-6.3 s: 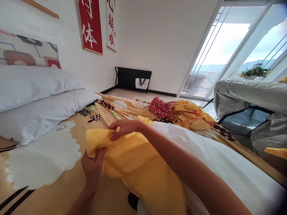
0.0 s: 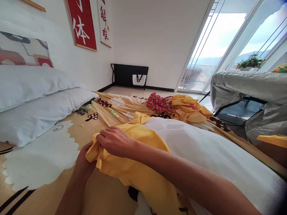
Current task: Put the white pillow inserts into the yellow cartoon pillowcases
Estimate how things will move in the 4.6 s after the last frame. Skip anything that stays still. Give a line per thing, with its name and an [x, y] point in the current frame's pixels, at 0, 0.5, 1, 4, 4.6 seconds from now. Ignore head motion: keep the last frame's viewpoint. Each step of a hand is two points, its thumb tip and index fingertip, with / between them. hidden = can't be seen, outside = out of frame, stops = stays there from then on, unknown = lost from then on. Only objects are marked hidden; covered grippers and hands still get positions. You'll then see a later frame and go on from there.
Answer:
yellow cartoon pillowcase: [141, 164] [131, 149] [131, 154] [143, 165] [124, 175]
white pillow insert: [211, 156] [211, 156] [211, 156] [211, 156] [206, 182]
left hand: [100, 144]/[98, 144] [98, 146]/[95, 143] [95, 145]/[99, 138] unknown
right hand: [100, 141]/[102, 142] [126, 175]/[127, 173] [139, 197]/[143, 203] [151, 132]/[153, 134] [182, 131]/[180, 126]

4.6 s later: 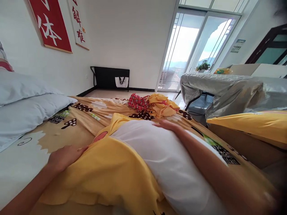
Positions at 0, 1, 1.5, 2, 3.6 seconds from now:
yellow cartoon pillowcase: [105, 173] [96, 160] [96, 159] [111, 124] [127, 136]
white pillow insert: [173, 161] [178, 157] hidden hidden [212, 143]
left hand: [86, 144]/[77, 153] [136, 119]/[134, 118] [156, 133]/[156, 135] [148, 128]/[150, 131] [22, 101]/[58, 107]
right hand: [153, 124]/[152, 121] [137, 148]/[130, 144] unknown

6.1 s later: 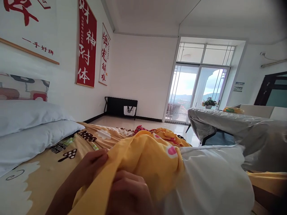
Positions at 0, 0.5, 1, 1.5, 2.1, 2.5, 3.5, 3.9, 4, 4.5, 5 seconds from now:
yellow cartoon pillowcase: [139, 161] [138, 164] [133, 161] [133, 155] [130, 155] [125, 161] [128, 163] [127, 164] [127, 161] [125, 164] [124, 163]
white pillow insert: [209, 182] [208, 181] [205, 179] [204, 179] [194, 179] stops
left hand: [109, 154]/[105, 164] [112, 162]/[110, 170] [111, 164]/[109, 171] [110, 145]/[107, 146] [117, 162]/[117, 163] [111, 159]/[106, 162] [113, 166]/[116, 169] [102, 161]/[98, 168] [95, 150]/[93, 155] [112, 167]/[116, 165] [109, 165]/[104, 172]
right hand: [105, 214]/[100, 202] [116, 173]/[113, 171] [115, 175]/[114, 179] [118, 172]/[113, 173] [124, 162]/[119, 170] [127, 159]/[122, 164] [119, 170]/[119, 177] [116, 171]/[114, 177] [114, 173]/[111, 179] [122, 167]/[117, 170] [121, 165]/[117, 170]

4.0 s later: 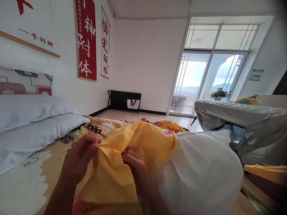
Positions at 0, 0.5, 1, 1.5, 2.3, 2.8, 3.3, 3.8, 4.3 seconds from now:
yellow cartoon pillowcase: [130, 152] [129, 155] [127, 154] [129, 155] [132, 150] [124, 151] [119, 167] [122, 158] [125, 157]
white pillow insert: [202, 172] [201, 172] [200, 172] [202, 172] [201, 172] [189, 169] [175, 165] [179, 167] [183, 167]
left hand: [97, 141]/[96, 146] [115, 157]/[120, 156] [112, 156]/[108, 162] [109, 149]/[105, 153] [114, 143]/[114, 147] [112, 136]/[111, 138] [119, 146]/[118, 138] [118, 175]/[121, 141] [114, 139]/[111, 143]
right hand: [118, 163]/[115, 169] [125, 158]/[121, 161] [125, 156]/[121, 161] [125, 157]/[127, 161] [122, 160]/[121, 165] [125, 154]/[120, 152] [120, 164]/[124, 158] [115, 183]/[113, 179] [117, 187]/[116, 182]

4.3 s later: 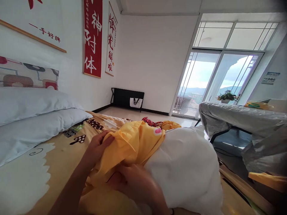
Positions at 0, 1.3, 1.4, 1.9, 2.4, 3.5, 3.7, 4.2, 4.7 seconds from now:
yellow cartoon pillowcase: [126, 154] [127, 158] [126, 158] [129, 161] [126, 155] [127, 160] [128, 159] [126, 158] [122, 160]
right hand: [116, 182]/[115, 178] [142, 152]/[139, 144] [146, 149]/[145, 141] [131, 158]/[139, 168] [126, 162]/[130, 170] [129, 159]/[127, 165] [129, 157]/[124, 163] [124, 166]/[121, 169] [130, 159]/[130, 167]

